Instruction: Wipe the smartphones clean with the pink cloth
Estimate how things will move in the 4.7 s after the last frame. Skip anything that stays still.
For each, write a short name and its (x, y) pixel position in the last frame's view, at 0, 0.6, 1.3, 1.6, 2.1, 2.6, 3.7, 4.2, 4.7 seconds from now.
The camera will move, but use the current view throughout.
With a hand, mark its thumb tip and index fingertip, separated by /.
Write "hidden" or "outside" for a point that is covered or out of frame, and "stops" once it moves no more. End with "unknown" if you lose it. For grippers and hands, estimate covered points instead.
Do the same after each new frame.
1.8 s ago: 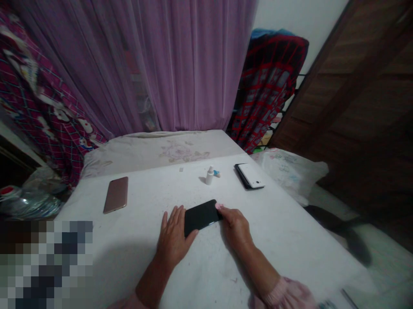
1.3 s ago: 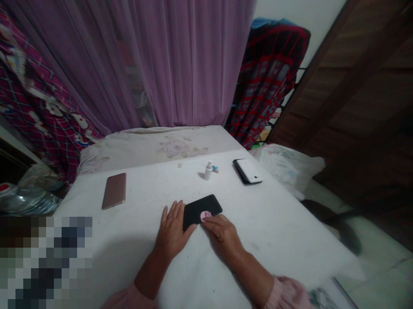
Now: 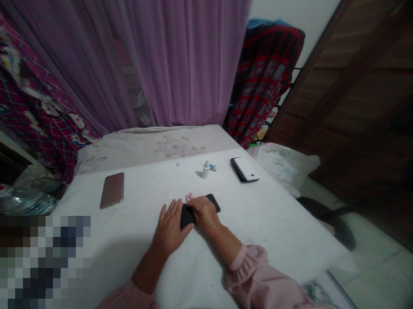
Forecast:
small pink cloth: (190, 198) (195, 197) (180, 211) (209, 207) (188, 214) (188, 202) (187, 204) (216, 198) (210, 213)
left hand: (190, 222)/(184, 202) (191, 222)/(185, 202) (185, 225)/(180, 206) (188, 225)/(180, 207) (187, 224)/(180, 205) (188, 223)/(181, 204) (186, 223)/(181, 204) (183, 221)/(182, 202) (200, 225)/(185, 205)
right hand: (194, 204)/(186, 205) (195, 204)/(188, 205) (184, 219)/(176, 212) (215, 211)/(207, 208) (195, 218)/(185, 215) (194, 203)/(187, 202) (190, 201)/(184, 203) (221, 198)/(214, 197) (216, 214)/(209, 212)

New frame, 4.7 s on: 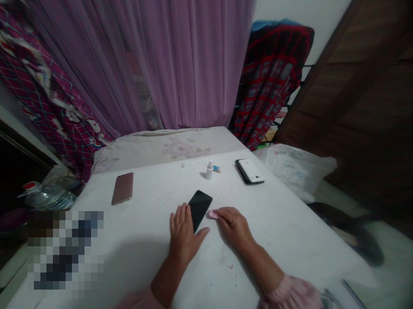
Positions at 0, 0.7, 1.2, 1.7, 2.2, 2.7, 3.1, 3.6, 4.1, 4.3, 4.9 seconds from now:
small pink cloth: (212, 214) (217, 195) (210, 200) (215, 202) (185, 205) (226, 201) (204, 201) (202, 199) (202, 200) (200, 203) (205, 200)
left hand: (204, 225)/(189, 205) (191, 230)/(192, 206) (194, 229)/(187, 207) (189, 224)/(184, 203) (192, 223)/(184, 204) (195, 223)/(183, 207) (189, 225)/(184, 206) (192, 226)/(184, 205) (193, 228)/(185, 207) (195, 229)/(184, 207) (188, 230)/(181, 209)
right hand: (219, 215)/(212, 212) (222, 194)/(219, 193) (214, 199)/(210, 200) (218, 200)/(213, 202) (185, 204)/(182, 206) (231, 200)/(228, 200) (207, 208)/(202, 200) (202, 215)/(201, 199) (202, 217)/(199, 203) (201, 220)/(197, 204) (202, 216)/(202, 200)

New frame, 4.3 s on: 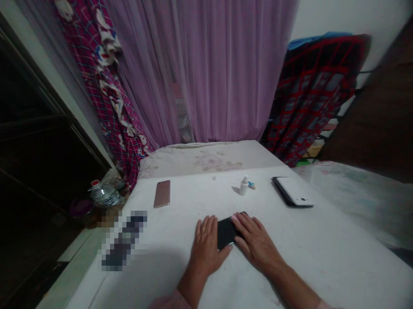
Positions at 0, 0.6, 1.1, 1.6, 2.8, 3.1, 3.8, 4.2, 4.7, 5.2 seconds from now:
small pink cloth: (235, 218) (240, 217) (239, 225) (222, 228) (247, 223) (243, 226) (244, 232) (254, 235) stops
left hand: (229, 245)/(218, 219) (222, 245)/(215, 221) (221, 247)/(215, 221) (221, 245)/(216, 221) (225, 246)/(217, 221) (222, 247)/(218, 222) (221, 248)/(219, 222) (221, 248)/(219, 223) (222, 249)/(218, 223) (225, 248)/(220, 222)
right hand: (236, 237)/(231, 219) (237, 233)/(236, 216) (238, 233)/(237, 217) (220, 237)/(220, 222) (250, 229)/(247, 216) (238, 240)/(236, 224) (242, 252)/(235, 233) (257, 252)/(250, 233) (250, 256)/(244, 236) (246, 236)/(244, 221)

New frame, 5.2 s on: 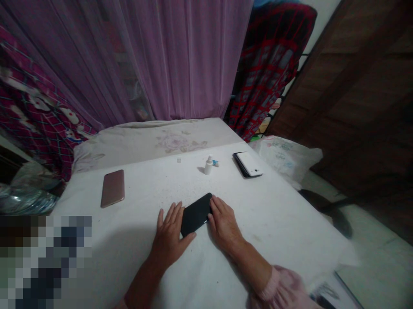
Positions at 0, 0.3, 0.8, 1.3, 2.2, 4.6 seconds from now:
small pink cloth: (217, 209) (217, 209) (218, 208) (223, 202) hidden (220, 192)
left hand: (191, 230)/(185, 207) (191, 229)/(184, 207) (189, 230)/(180, 206) (184, 222)/(184, 210) (184, 220)/(187, 217) (182, 218)/(184, 215)
right hand: (210, 214)/(208, 200) (203, 200)/(200, 191) (217, 224)/(214, 208) (224, 214)/(224, 196) (215, 218)/(217, 200) (225, 199)/(219, 190)

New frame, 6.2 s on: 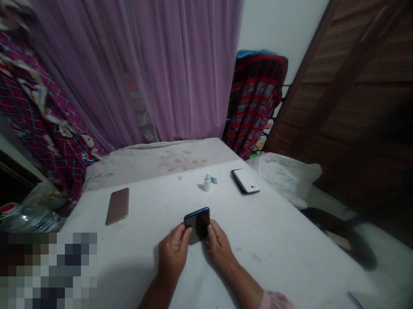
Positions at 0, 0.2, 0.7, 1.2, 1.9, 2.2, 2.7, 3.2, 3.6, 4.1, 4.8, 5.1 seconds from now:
black smartphone: (197, 226) (193, 226) (196, 230) (201, 230) (202, 221) (201, 221) (202, 222) (203, 227) (207, 225) stops
small pink cloth: hidden hidden hidden (216, 213) (218, 220) (218, 223) (219, 227) (226, 222) (225, 224) (209, 203) stops
left hand: (188, 231)/(190, 229) (186, 235)/(185, 229) (187, 233)/(191, 226) (190, 238)/(192, 232) (188, 232)/(192, 227) (189, 233)/(191, 229) (188, 229)/(188, 223) (197, 245)/(190, 221) (204, 239)/(198, 217) (202, 238)/(197, 216) (201, 239)/(193, 219) (202, 237)/(192, 217)
right hand: (210, 226)/(201, 223) (208, 221)/(201, 220) (204, 220)/(201, 221) (218, 216)/(213, 210) (203, 226)/(195, 215) unknown

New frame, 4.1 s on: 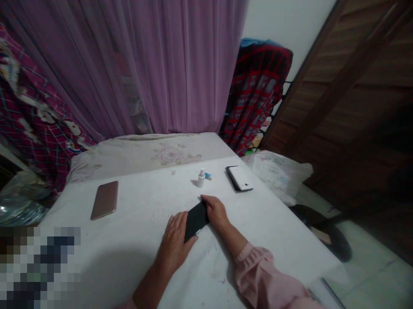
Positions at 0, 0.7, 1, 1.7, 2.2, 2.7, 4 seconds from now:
small pink cloth: (201, 199) (205, 201) (204, 200) (202, 198) (206, 207) (200, 211) (213, 209)
left hand: (193, 234)/(189, 213) (192, 235)/(184, 215) (192, 234)/(183, 213) (192, 233)/(184, 212) (182, 234)/(176, 212) (177, 227)/(177, 219) (180, 227)/(179, 230)
right hand: (207, 202)/(199, 197) (208, 201)/(204, 202) (211, 202)/(207, 205) (204, 197)/(199, 197) (209, 206)/(204, 206) (206, 211)/(199, 208) (220, 216)/(215, 205)

